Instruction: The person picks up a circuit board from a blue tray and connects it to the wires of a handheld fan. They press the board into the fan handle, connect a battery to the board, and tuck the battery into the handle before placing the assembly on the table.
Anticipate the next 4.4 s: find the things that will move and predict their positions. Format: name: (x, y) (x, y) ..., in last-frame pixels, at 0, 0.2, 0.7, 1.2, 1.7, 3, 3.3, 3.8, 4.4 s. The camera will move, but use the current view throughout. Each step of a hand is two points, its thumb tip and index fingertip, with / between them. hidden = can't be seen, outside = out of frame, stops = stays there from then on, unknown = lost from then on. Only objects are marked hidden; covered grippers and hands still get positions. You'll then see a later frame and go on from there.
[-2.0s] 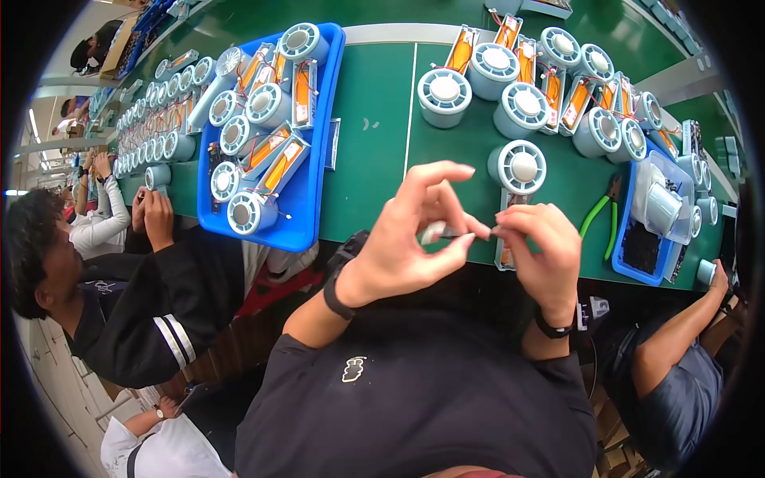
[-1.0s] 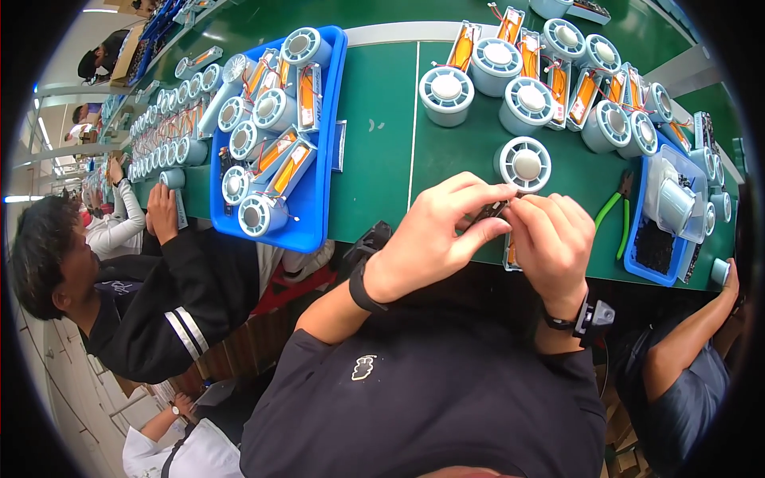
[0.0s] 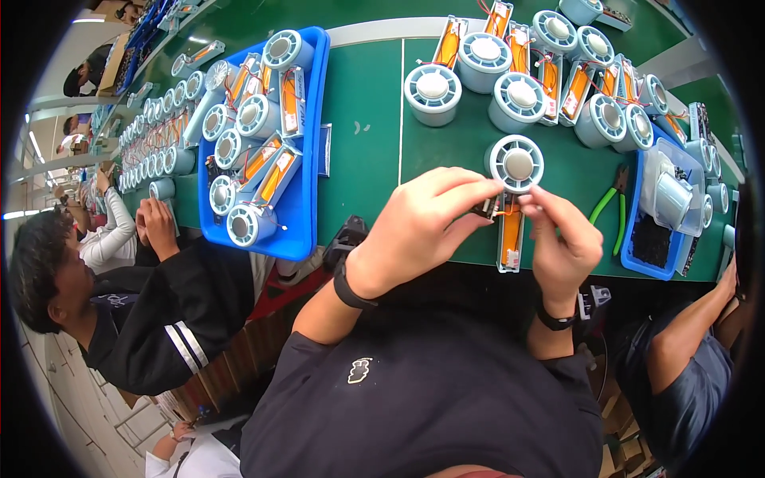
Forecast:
narrow black circuit board: (485, 208) (493, 209) (487, 211) (502, 214) hidden (478, 164) (470, 166) (506, 209) (552, 236)
left hand: (482, 219)/(499, 178) (492, 221)/(510, 186) (502, 229)/(514, 182) (502, 230)/(512, 194) (502, 222)/(514, 199) (491, 221)/(506, 205) (488, 218)/(503, 201) (491, 216)/(503, 185) (513, 213)/(530, 203)
right hand: (528, 203)/(526, 188) (519, 198)/(515, 185) (518, 207)/(513, 194) (516, 212)/(514, 202) (508, 219)/(508, 206) (509, 214)/(511, 180) (508, 225)/(520, 178) (553, 233)/(557, 202) (552, 246)/(557, 235)

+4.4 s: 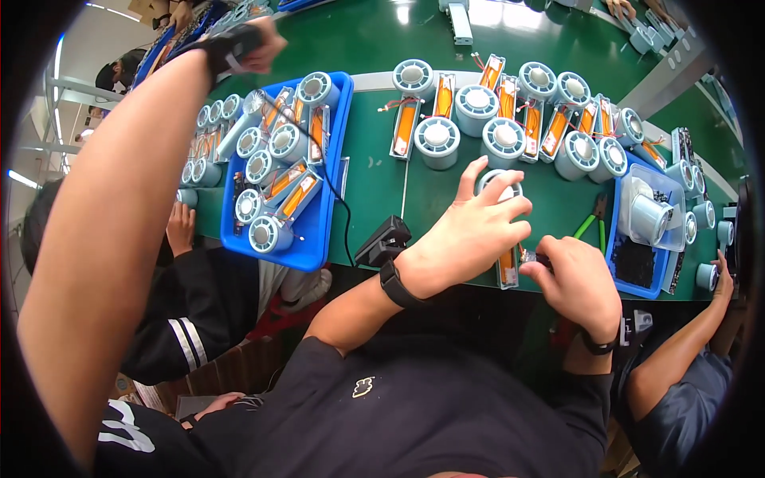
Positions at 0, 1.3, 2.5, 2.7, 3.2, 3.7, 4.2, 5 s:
light blue handheld fan with orange battery: (504, 215) (507, 224) (404, 36) (397, 35) (401, 10) stops
narrow black circuit board: (534, 257) (528, 245) (418, 27) (414, 22) outside stops
light blue handheld fan with orange battery: hidden (230, 66) (230, 66) (230, 66) (246, 60) (404, 82) (496, 222) (496, 222)
blue tray of circuit boards: hidden hidden hidden hidden (117, 51) (117, 51) (117, 51) (179, 47)
left hand: (500, 239)/(515, 230) (491, 242)/(496, 233) (400, 42)/(400, 36) (393, 36)/(392, 28) (276, 53)/(277, 47) (454, 155)/(462, 157) (329, 121)/(336, 115) (171, 64)/(177, 56)
right hand: (537, 268)/(540, 258) (520, 252)/(531, 227) (562, 247)/(538, 238) (562, 244)/(541, 238) (540, 247)/(533, 243) (546, 238)/(536, 238) stops

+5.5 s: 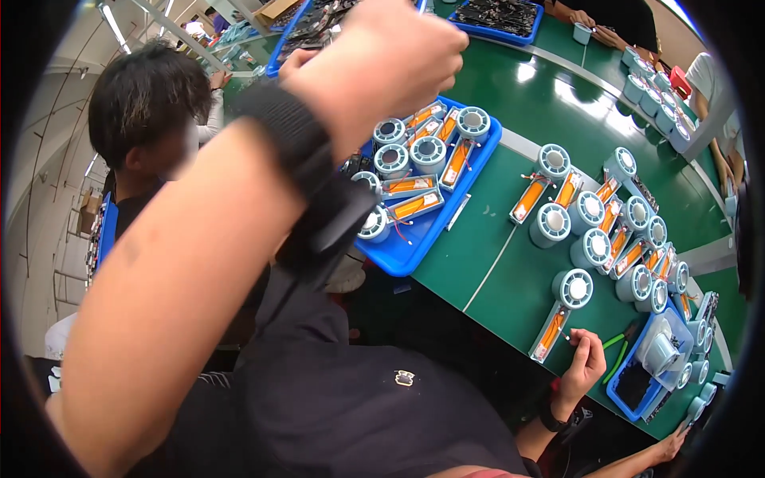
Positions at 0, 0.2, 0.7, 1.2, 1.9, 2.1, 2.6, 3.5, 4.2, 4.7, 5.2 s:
blue tray of circuit boards: (329, 26) (292, 49) (267, 108) (55, 372) (55, 372) (55, 372) (55, 372) hidden hidden hidden hidden
light blue handheld fan with orange battery: (390, 215) (390, 215) (390, 215) (390, 215) (368, 226) (380, 235) (371, 230) (477, 175) (479, 183) stops
light blue handheld fan with orange battery: (385, 188) (385, 188) (385, 188) (385, 188) (385, 188) (385, 188) (372, 209) (487, 127) (501, 133) (510, 113) (512, 136)
left hand: (377, 44)/(409, 28) (325, 48)/outside (295, 66)/(323, 41) (376, 239)/(360, 184) (364, 223)/(353, 193) (373, 235)/(369, 210) (364, 246)/(374, 217) (503, 135)/(496, 140) (502, 123)/(495, 104) (497, 116)/(502, 122) (508, 131)/(526, 110)

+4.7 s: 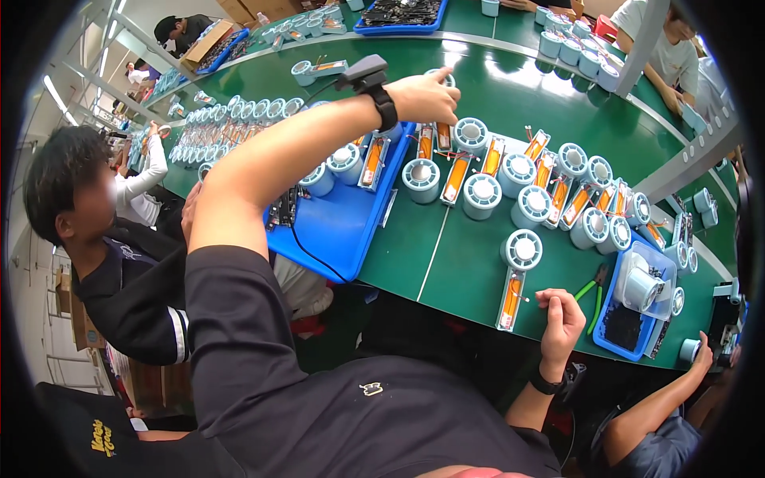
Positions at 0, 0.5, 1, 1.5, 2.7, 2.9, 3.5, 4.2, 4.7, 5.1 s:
light blue handheld fan with orange battery: (518, 272) (518, 272) (518, 272) (518, 272) (518, 272) (518, 272) (512, 285) (498, 269) (494, 271) (491, 270)
light blue handheld fan with orange battery: (443, 105) (450, 126) (448, 136) stops
light blue handheld fan with orange battery: (379, 143) (379, 143) (379, 143) (379, 143) (558, 141) (624, 207) (584, 276) (592, 279) stops
light blue handheld fan with orange battery: (347, 157) (347, 157) (347, 157) (347, 157) (513, 139) (537, 173) (575, 245) stops
light blue handheld fan with orange battery: (319, 138) (319, 138) (319, 138) (319, 138) (319, 138) (319, 138) (319, 138) (319, 138) (319, 138) (347, 117)
light blue handheld fan with orange battery: (317, 178) (317, 178) (317, 178) (317, 178) (317, 178) (317, 178) (317, 178) (317, 178) (317, 178) (344, 152)
left hand: (437, 112)/(443, 116) (449, 124)/(465, 101) (405, 86)/(404, 71) (365, 184)/(341, 142) (512, 165)/(539, 97) (593, 216)/(622, 174) (550, 276)/(580, 241) (554, 281)/(548, 250) (329, 159)/(304, 133) (363, 157)/(347, 119)
right hand: (551, 299)/(543, 297) (555, 301)/(546, 299) (557, 302)/(546, 301) (556, 300)/(546, 297) (542, 295)/(533, 291) (536, 300)/(527, 298) (482, 302)/(507, 278) (499, 310)/(509, 282) (488, 301)/(504, 270) (485, 302)/(500, 270)

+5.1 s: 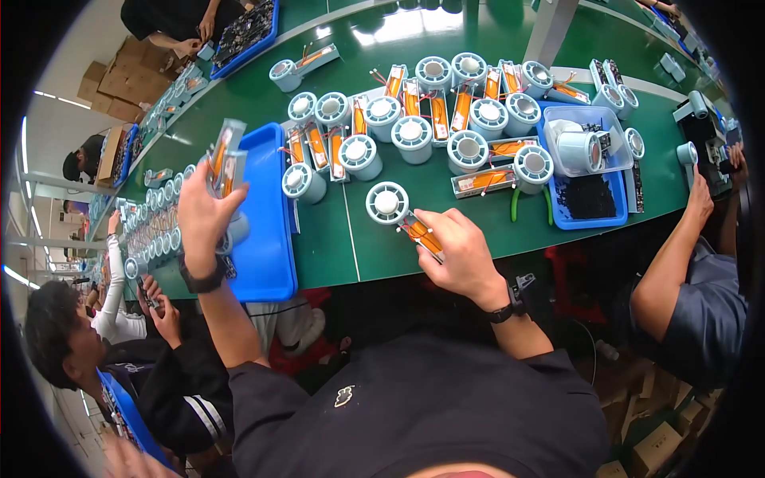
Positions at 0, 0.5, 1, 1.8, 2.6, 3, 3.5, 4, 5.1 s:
light blue handheld fan with orange battery: (403, 219) (377, 219) (370, 244) (448, 299) (471, 290) (503, 285) (499, 286) (504, 289) (500, 293)
light blue handheld fan with orange battery: (219, 161) hidden hidden (499, 203) stops
light blue handheld fan with orange battery: (229, 191) (524, 218) (510, 228) (489, 244) (499, 241) stops
left hand: (247, 186)/(221, 163) (505, 222)/(504, 207) (522, 215)/(521, 198) (409, 252)/(397, 212) (474, 280)/(468, 234) (386, 236)/(374, 208) (342, 180)/(342, 178) (330, 167)/(333, 171) (393, 235)/(389, 238)
right hand: (424, 249)/(419, 213) (414, 267)/(409, 237) (406, 271)/(388, 248) (492, 311)/(452, 287) (511, 297)/(483, 284) (544, 286)/(512, 274) (540, 279)/(508, 270) (543, 280)/(511, 274) (541, 288)/(509, 277)

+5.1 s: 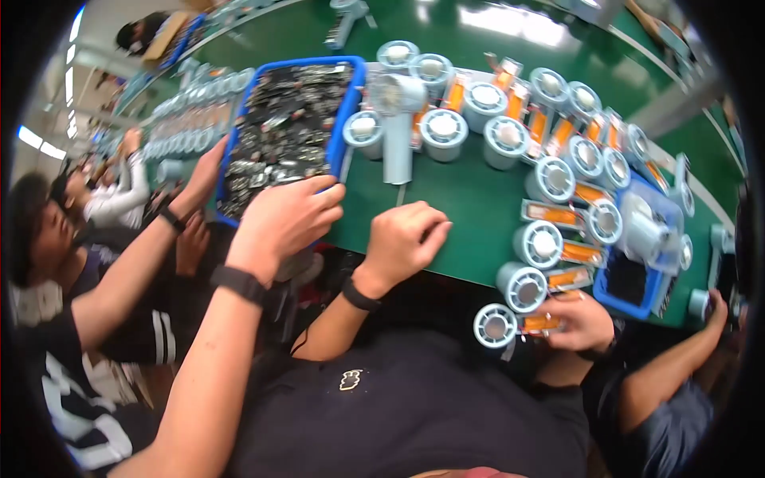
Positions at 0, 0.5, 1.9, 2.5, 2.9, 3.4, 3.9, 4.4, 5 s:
light blue handheld fan with orange battery: (516, 325) (512, 351) (443, 234) (432, 216) (432, 216) (432, 218) (418, 220) (412, 219) (421, 218)
light blue handheld fan with orange battery: (541, 284) (546, 282) (509, 234) stops
narrow black circuit board: hidden hidden hidden (287, 170) (404, 251) (417, 237) (386, 235) (387, 239) (390, 242)
left hand: (442, 224)/(436, 225) (510, 310)/(531, 268) (397, 314)/(408, 295) (302, 187)/(300, 163) (404, 256)/(418, 244) (416, 248)/(427, 227) (387, 244)/(398, 215) (386, 249)/(394, 220) (394, 254)/(399, 227)
right hand: (551, 336)/(528, 312) (542, 360)/(516, 335) (444, 289)/(456, 240) (438, 259)/(454, 226) (453, 247)/(445, 233) (436, 245)/(426, 233) (429, 250)/(426, 239) (406, 244)/(397, 233) (404, 248)/(401, 236)

